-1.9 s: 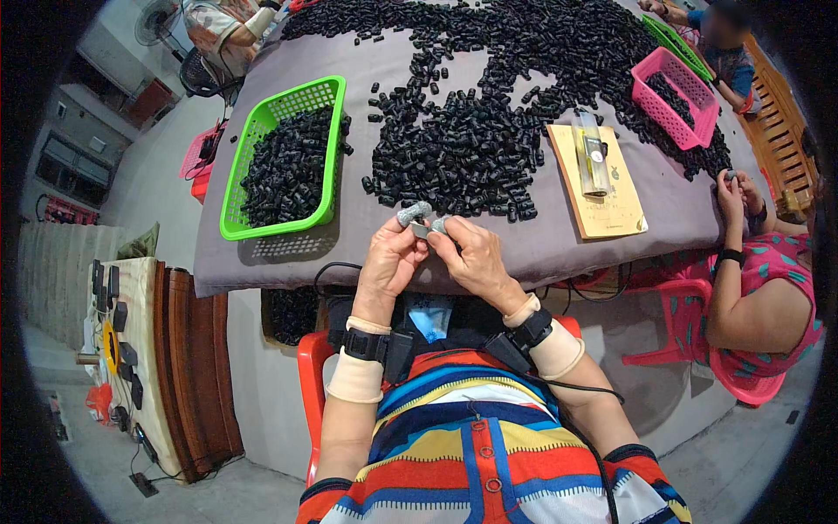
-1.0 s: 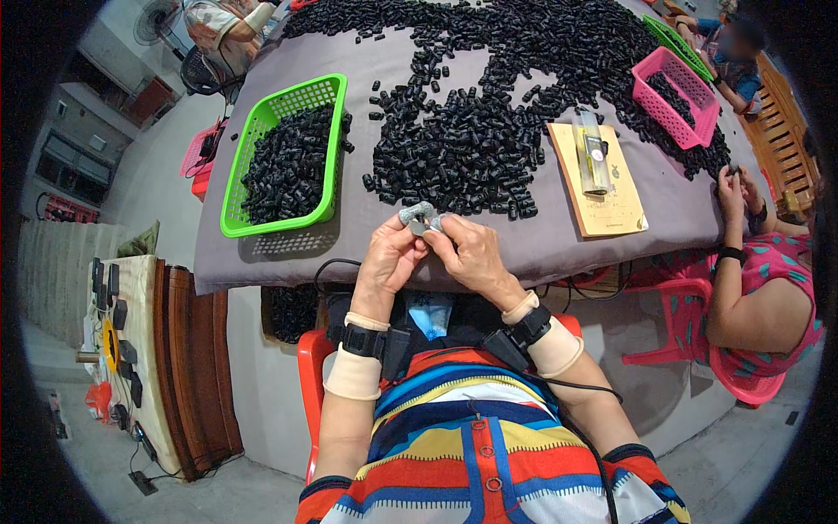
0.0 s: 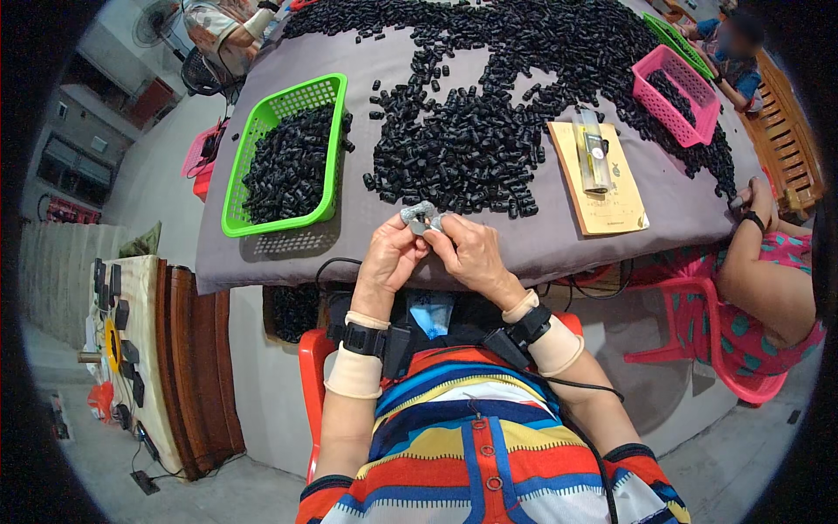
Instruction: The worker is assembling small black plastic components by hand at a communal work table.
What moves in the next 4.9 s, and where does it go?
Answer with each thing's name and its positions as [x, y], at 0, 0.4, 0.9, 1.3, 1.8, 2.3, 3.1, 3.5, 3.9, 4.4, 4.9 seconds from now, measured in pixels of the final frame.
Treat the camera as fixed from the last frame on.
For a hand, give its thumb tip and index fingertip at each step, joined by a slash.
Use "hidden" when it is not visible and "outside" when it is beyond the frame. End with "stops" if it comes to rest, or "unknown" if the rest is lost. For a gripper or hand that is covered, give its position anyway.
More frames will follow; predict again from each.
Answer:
small blue-handled trimming knife: [427, 227] [429, 223] [441, 215] [441, 215] [447, 208] [457, 216] [427, 229] stops
small black plastic component: hidden hidden hidden [391, 195] [414, 210] [436, 221] [417, 217] stops
left hand: [417, 224]/[424, 208] [420, 223]/[428, 212] [303, 158]/[299, 142] [388, 196]/[387, 180] [415, 220]/[411, 208] [431, 225]/[430, 211] [411, 222]/[418, 204] stops
right hand: [430, 233]/[444, 236] [433, 227]/[445, 233] [441, 222]/[455, 232] [440, 224]/[456, 231] [442, 220]/[457, 226] [446, 226]/[455, 224] [433, 233]/[446, 237] stops

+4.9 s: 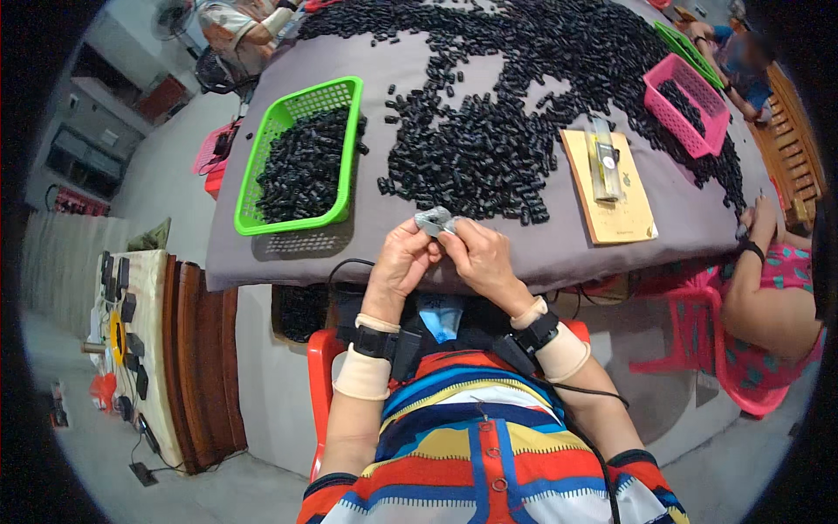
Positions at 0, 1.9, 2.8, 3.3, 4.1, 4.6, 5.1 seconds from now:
left hand: [430, 228]/[437, 214] [427, 221]/[432, 205] [427, 234]/[433, 214] [428, 231]/[435, 216] [429, 235]/[435, 217] [425, 228]/[430, 213] [376, 172]/[380, 161]

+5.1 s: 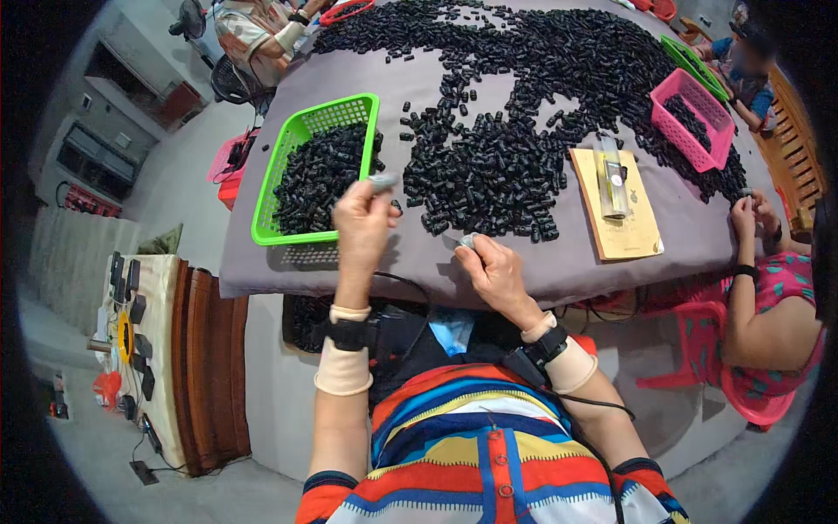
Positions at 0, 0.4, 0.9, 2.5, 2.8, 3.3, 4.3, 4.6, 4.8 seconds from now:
small blue-handled trimming knife: [460, 241] [457, 244] [459, 244] [454, 246] [466, 244] [464, 246] [448, 254] stops
small black plastic component: [397, 207] [400, 212] [449, 241] [443, 244] [449, 243] [448, 241] [439, 244] stops
left hand: [388, 190]/[392, 178] [391, 214]/[396, 205] [453, 243]/[456, 234] [437, 247]/[444, 230] [444, 248]/[448, 234] [440, 250]/[448, 236] stops

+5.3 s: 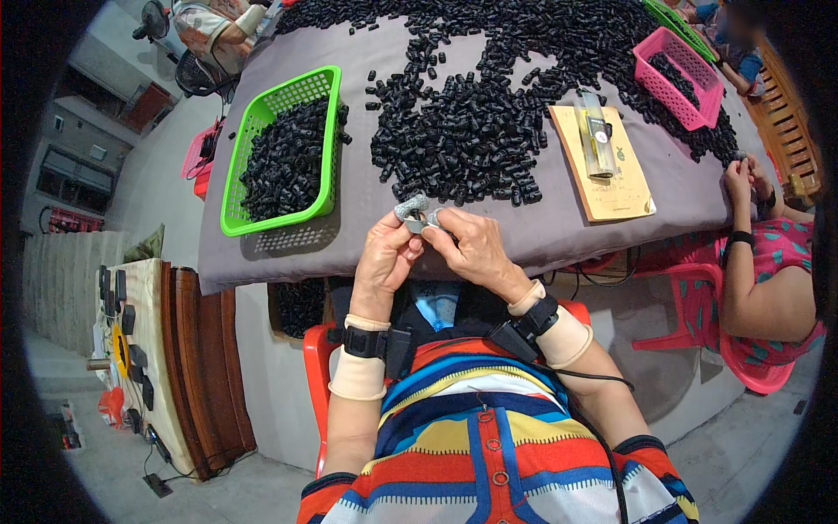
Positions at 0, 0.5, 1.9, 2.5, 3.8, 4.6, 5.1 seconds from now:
small blue-handled trimming knife: [423, 225] [423, 225] [423, 221] [431, 216] [454, 208] [425, 221] [447, 209]
left hand: [412, 219]/[419, 202] [412, 219]/[418, 203] [414, 220]/[420, 204] [280, 159]/[265, 142] [430, 214]/[427, 207] [403, 209]/[411, 200] [418, 214]/[423, 203]
right hand: [429, 229]/[443, 232] [429, 229]/[443, 231] [427, 226]/[442, 228] [433, 224]/[448, 226] [446, 219]/[458, 218] [432, 227]/[446, 228] [437, 216]/[454, 216]

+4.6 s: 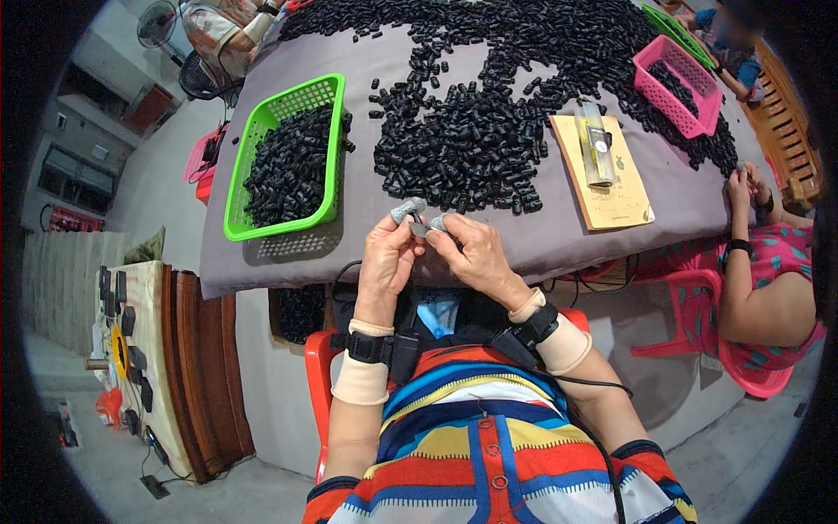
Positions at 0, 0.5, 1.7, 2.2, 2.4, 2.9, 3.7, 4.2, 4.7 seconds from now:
small blue-handled trimming knife: [427, 229] [448, 217] [426, 232] [426, 234] [432, 226] [448, 214] [443, 214] [439, 216] [431, 228]
small black plastic component: hidden hidden hidden hidden hidden hidden hidden [398, 187] [417, 217]
left hand: [405, 217]/[414, 208] [420, 223]/[425, 211] [413, 227]/[418, 210] [412, 224]/[417, 207] [413, 225]/[418, 208] [417, 231]/[419, 207] [363, 189]/[363, 175] [401, 195]/[395, 183] [411, 221]/[417, 202]
right hand: [433, 235]/[447, 236] [439, 224]/[455, 225] [434, 237]/[446, 239] [433, 239]/[444, 240] [438, 232]/[449, 233] [449, 214]/[462, 226] [447, 220]/[460, 230] [443, 223]/[456, 231] [439, 232]/[449, 236]

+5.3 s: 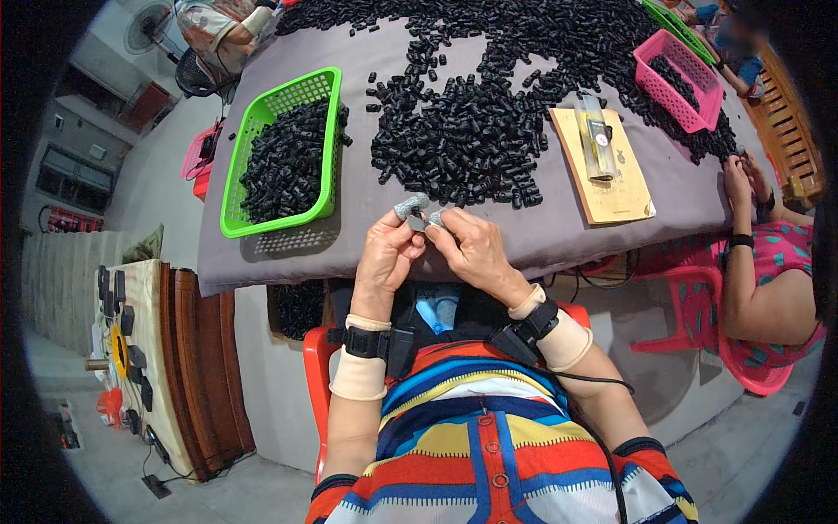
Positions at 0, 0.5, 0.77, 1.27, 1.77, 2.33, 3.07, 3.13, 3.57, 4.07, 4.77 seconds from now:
small blue-handled trimming knife: [426, 224] [424, 225] [423, 223] [421, 222] [420, 221] [421, 226] [433, 218] [435, 214] [431, 221] [431, 228] [449, 205]
small black plastic component: [416, 214] [416, 213] [416, 211] [415, 211] [415, 209] [415, 213] [415, 222] [397, 214] hidden hidden hidden
left hand: [413, 220]/[419, 202] [413, 219]/[419, 202] [415, 219]/[420, 203] [414, 219]/[420, 203] [414, 218]/[421, 200] [413, 220]/[420, 202] [412, 220]/[416, 205] [394, 212]/[396, 193] [295, 170]/[279, 159] [308, 160]/[291, 136] [397, 176]/[397, 165]
right hand: [433, 229]/[444, 232] [431, 230]/[441, 232] [428, 229]/[441, 232] [425, 228]/[439, 232] [423, 226]/[439, 231] [426, 231]/[442, 235] [435, 227]/[448, 230] [439, 223]/[451, 227] [435, 227]/[449, 229] [432, 234]/[448, 236] [450, 210]/[461, 220]

